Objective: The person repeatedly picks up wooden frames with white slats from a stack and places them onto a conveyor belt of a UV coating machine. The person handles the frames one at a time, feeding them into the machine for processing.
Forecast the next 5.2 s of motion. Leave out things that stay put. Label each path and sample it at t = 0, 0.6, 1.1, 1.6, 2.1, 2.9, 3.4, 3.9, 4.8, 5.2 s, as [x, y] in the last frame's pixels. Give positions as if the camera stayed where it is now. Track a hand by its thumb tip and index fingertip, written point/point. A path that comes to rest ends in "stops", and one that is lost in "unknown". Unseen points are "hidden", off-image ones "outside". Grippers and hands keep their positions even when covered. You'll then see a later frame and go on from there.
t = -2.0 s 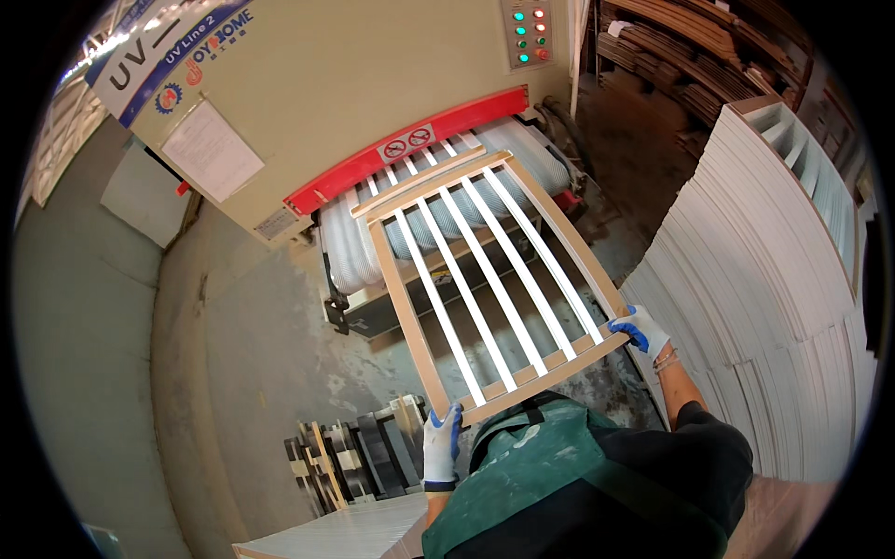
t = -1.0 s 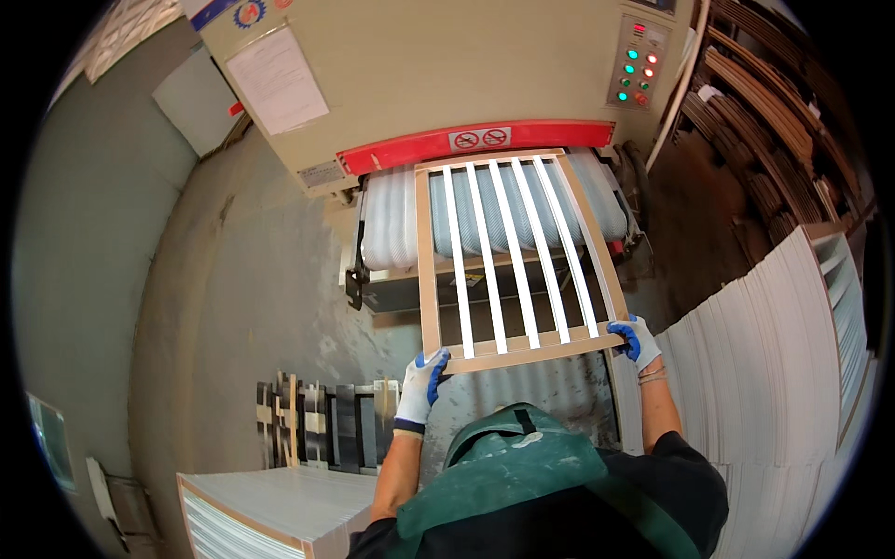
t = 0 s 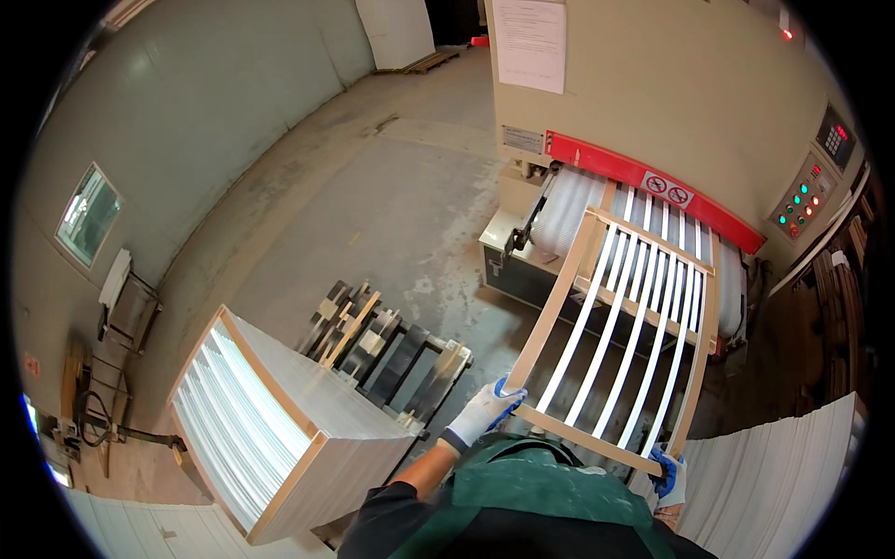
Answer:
wooden frame with white slats: [626, 335] [624, 382] [671, 395] [684, 382] [693, 331] [658, 236] [630, 263] [615, 265] stops
wooden frame with white slats: [240, 419] [240, 419] [240, 419] [240, 419] [240, 419] [240, 419] [240, 419] [240, 419] [253, 416] [341, 387]
left hand: [525, 394]/[521, 391] [507, 413]/[498, 406] [499, 414]/[497, 412] [503, 410]/[500, 407] [517, 391]/[513, 387] [543, 342]/[541, 338] [535, 327]/[526, 340] [432, 438]/[432, 444] [314, 533]/[327, 519] [323, 493]/[342, 490]
right hand: [663, 455]/[663, 446] [649, 474]/[652, 466] [641, 478]/[644, 469] [644, 470]/[646, 462] [660, 447]/[658, 442] [677, 402]/[674, 399] [689, 380]/[682, 375] [617, 379]/[607, 383] [353, 382]/[359, 377] [494, 394]/[501, 387]

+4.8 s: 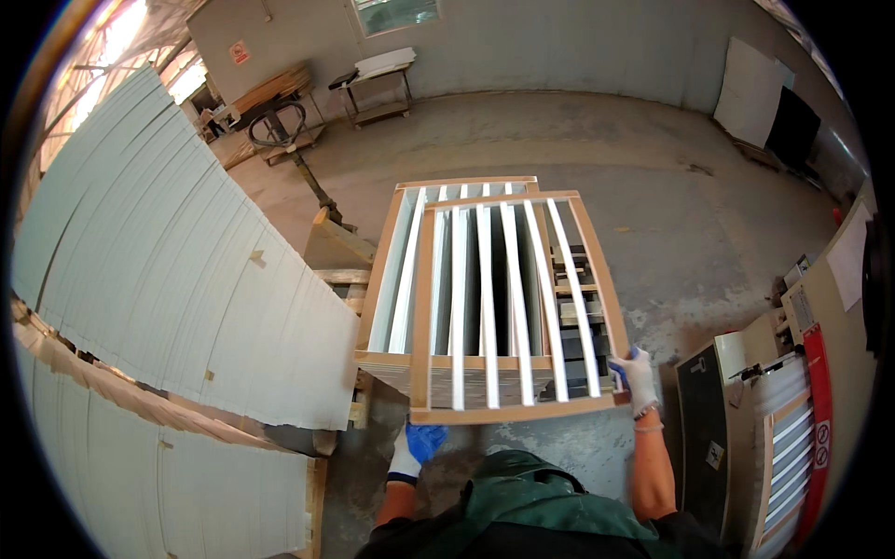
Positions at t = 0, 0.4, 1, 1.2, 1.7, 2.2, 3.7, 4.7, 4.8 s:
wooden frame with white slats: [515, 302] [633, 370] [705, 405] [710, 411] [723, 409] [732, 391] [742, 332] stops
wooden frame with white slats: hidden hidden hidden hidden hidden hidden [422, 207] [559, 239] [567, 221]
wooden frame with white slats: [454, 266] [454, 266] [454, 266] [454, 266] [454, 266] [454, 266] [426, 220] [559, 274] [573, 271]
left hand: [415, 413]/[437, 413] [499, 412]/[507, 420] [620, 349]/[611, 365] [636, 344]/[625, 361] [661, 344]/[653, 360] [667, 344]/[664, 352] [359, 287]/[353, 295] [461, 294]/[459, 296] [475, 277]/[473, 280]
right hand: [612, 360]/[619, 361] [670, 463]/[677, 462] [656, 514]/[659, 525] [652, 515]/[653, 530] [682, 497]/[698, 510] [696, 493]/[715, 492] [491, 251]/[501, 253] [586, 353]/[591, 356] [585, 352]/[590, 358]

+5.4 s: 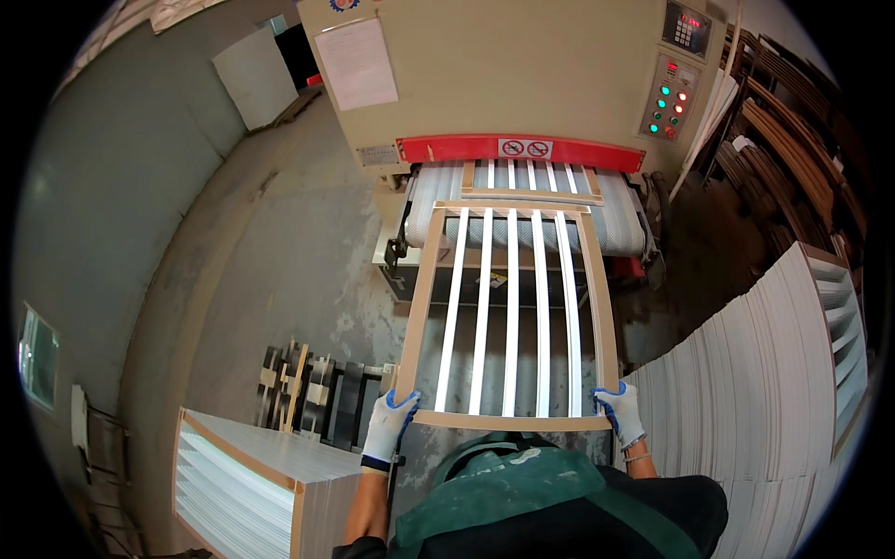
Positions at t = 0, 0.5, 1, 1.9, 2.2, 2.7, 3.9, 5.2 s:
wooden frame with white slats: [512, 312] [515, 260] [485, 222] [487, 182] stops
wooden frame with white slats: [512, 310] [514, 261] [487, 226] [477, 211] [487, 245] [506, 283] [520, 293] [514, 235]
left hand: [417, 396]/[416, 399] [419, 346]/[406, 353] [411, 304]/[401, 326] [398, 289]/[398, 304] [404, 335]/[402, 342] [403, 380]/[400, 378] [411, 386]/[408, 386] [405, 352]/[408, 353]
right hand: [597, 392]/[599, 390] [593, 349]/[593, 349] [579, 310]/[580, 312] [577, 294]/[573, 297] [585, 335]/[583, 335] [591, 369]/[588, 371] [597, 379]/[593, 383] [596, 306]/[586, 309]

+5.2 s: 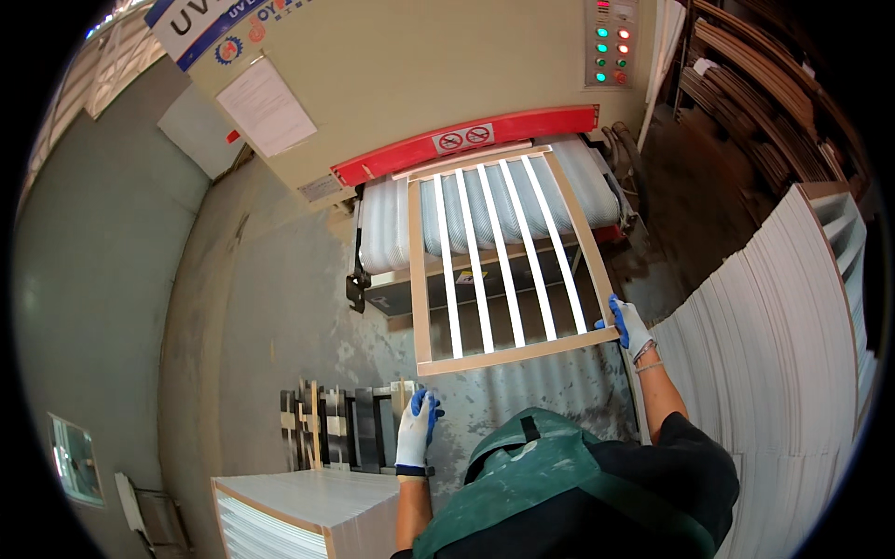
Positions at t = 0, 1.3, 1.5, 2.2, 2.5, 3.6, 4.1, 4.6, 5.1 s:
wooden frame with white slats: [506, 254] [498, 186] [498, 186] [498, 186] [498, 186] [498, 186] [498, 186] hidden hidden
wooden frame with white slats: hidden hidden outside outside outside [532, 505] [543, 461] [534, 411] [554, 438]
wooden frame with white slats: [268, 531] outside outside outside [352, 506] [518, 342] [515, 309] [509, 290] [512, 320]
left hand: [429, 396]/[434, 394] outside outside outside outside [423, 427]/[420, 419] [414, 408]/[427, 420] [411, 384]/[423, 387] [426, 418]/[436, 425]
right hand: [612, 297]/[603, 300] [358, 482]/[367, 486] [319, 538]/[329, 535] [385, 515]/[386, 508] [484, 486]/[487, 477] [636, 366]/[622, 376] [628, 341]/[621, 353] [637, 328]/[619, 330] [636, 355]/[629, 358]

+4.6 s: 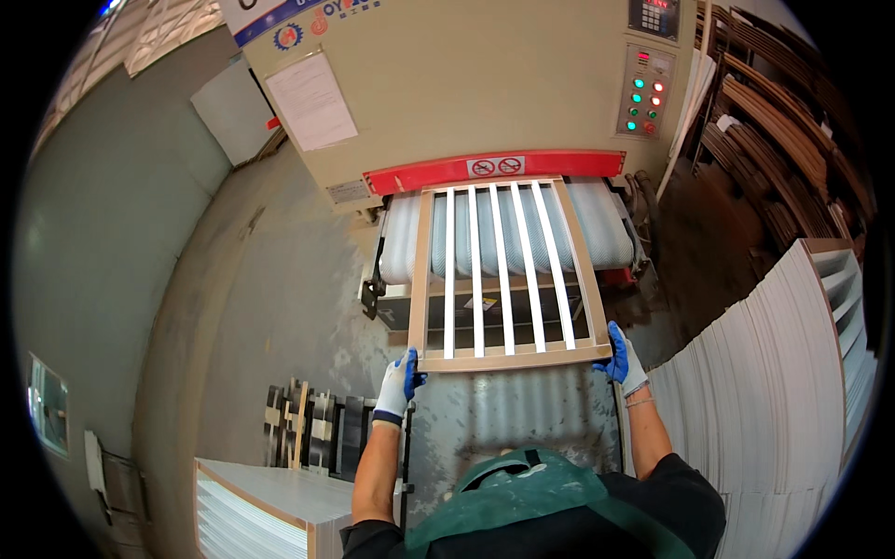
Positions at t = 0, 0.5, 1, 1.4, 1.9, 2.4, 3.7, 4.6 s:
wooden frame with white slats: [503, 270] [503, 289] [519, 338] [521, 352] [524, 353] [525, 347] [522, 284] [520, 228]
left hand: [413, 350]/[422, 359] [421, 378]/[428, 391] [427, 430]/[431, 444] [429, 445]/[432, 459] [428, 450]/[435, 460] [431, 446]/[436, 457] [427, 396]/[436, 398] outside
right hand: [612, 324]/[598, 328] [612, 349]/[607, 354] [628, 396]/[621, 405] [632, 413]/[625, 415] [629, 418]/[624, 425] [630, 415]/[622, 422] [618, 341]/[612, 350] [595, 344]/[578, 350]

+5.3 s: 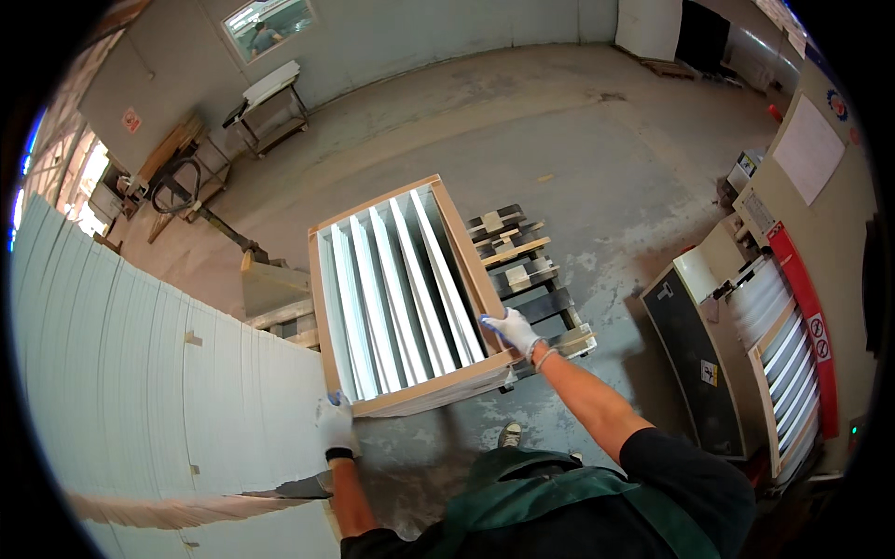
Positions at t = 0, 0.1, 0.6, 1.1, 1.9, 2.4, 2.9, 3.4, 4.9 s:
wooden frame with white slats: [401, 295] [419, 294] [547, 334] [719, 418] [760, 431] [782, 423] [779, 397] stops
wooden frame with white slats: [401, 291] [420, 288] [599, 334] [755, 431] [782, 442] [802, 431] [783, 399] [773, 403] [818, 444]
left hand: [338, 397]/[333, 405] [357, 397]/[350, 404] [420, 414]/[422, 418] [586, 392]/[569, 392] [653, 385]/[653, 369] [693, 377]/[672, 388] [711, 362]/[703, 379] [713, 377]/[701, 391] [672, 409]/[656, 420]
right hand: [481, 319]/[490, 323] [503, 313]/[507, 320] [618, 392]/[614, 398] [685, 504]/[681, 504] [718, 519]/[708, 519] [724, 514]/[711, 519] [735, 503]/[727, 500] [730, 509]/[723, 508] [698, 540]/[690, 540]

